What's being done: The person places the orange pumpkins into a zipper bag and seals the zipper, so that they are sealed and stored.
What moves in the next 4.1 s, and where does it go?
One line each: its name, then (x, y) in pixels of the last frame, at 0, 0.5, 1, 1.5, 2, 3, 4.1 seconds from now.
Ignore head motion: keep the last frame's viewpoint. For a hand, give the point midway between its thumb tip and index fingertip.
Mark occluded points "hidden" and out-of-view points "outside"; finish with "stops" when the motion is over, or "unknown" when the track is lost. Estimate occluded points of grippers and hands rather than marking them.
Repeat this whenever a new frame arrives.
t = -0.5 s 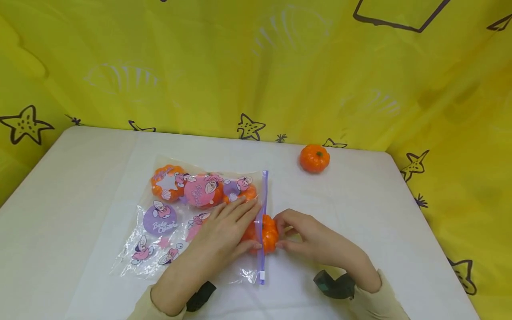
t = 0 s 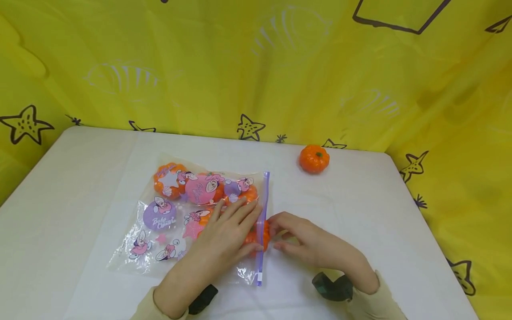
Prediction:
right hand: (275, 242) (275, 246) (266, 245) (263, 242) (265, 243) (308, 199) (318, 167)

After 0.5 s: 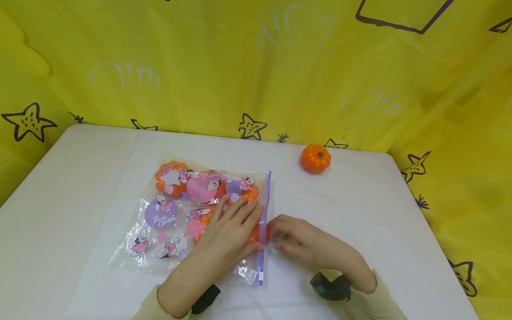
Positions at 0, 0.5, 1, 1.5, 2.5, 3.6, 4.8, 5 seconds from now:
right hand: (276, 245) (267, 244) (264, 241) (266, 242) (309, 198) (319, 166) (309, 159) (309, 159)

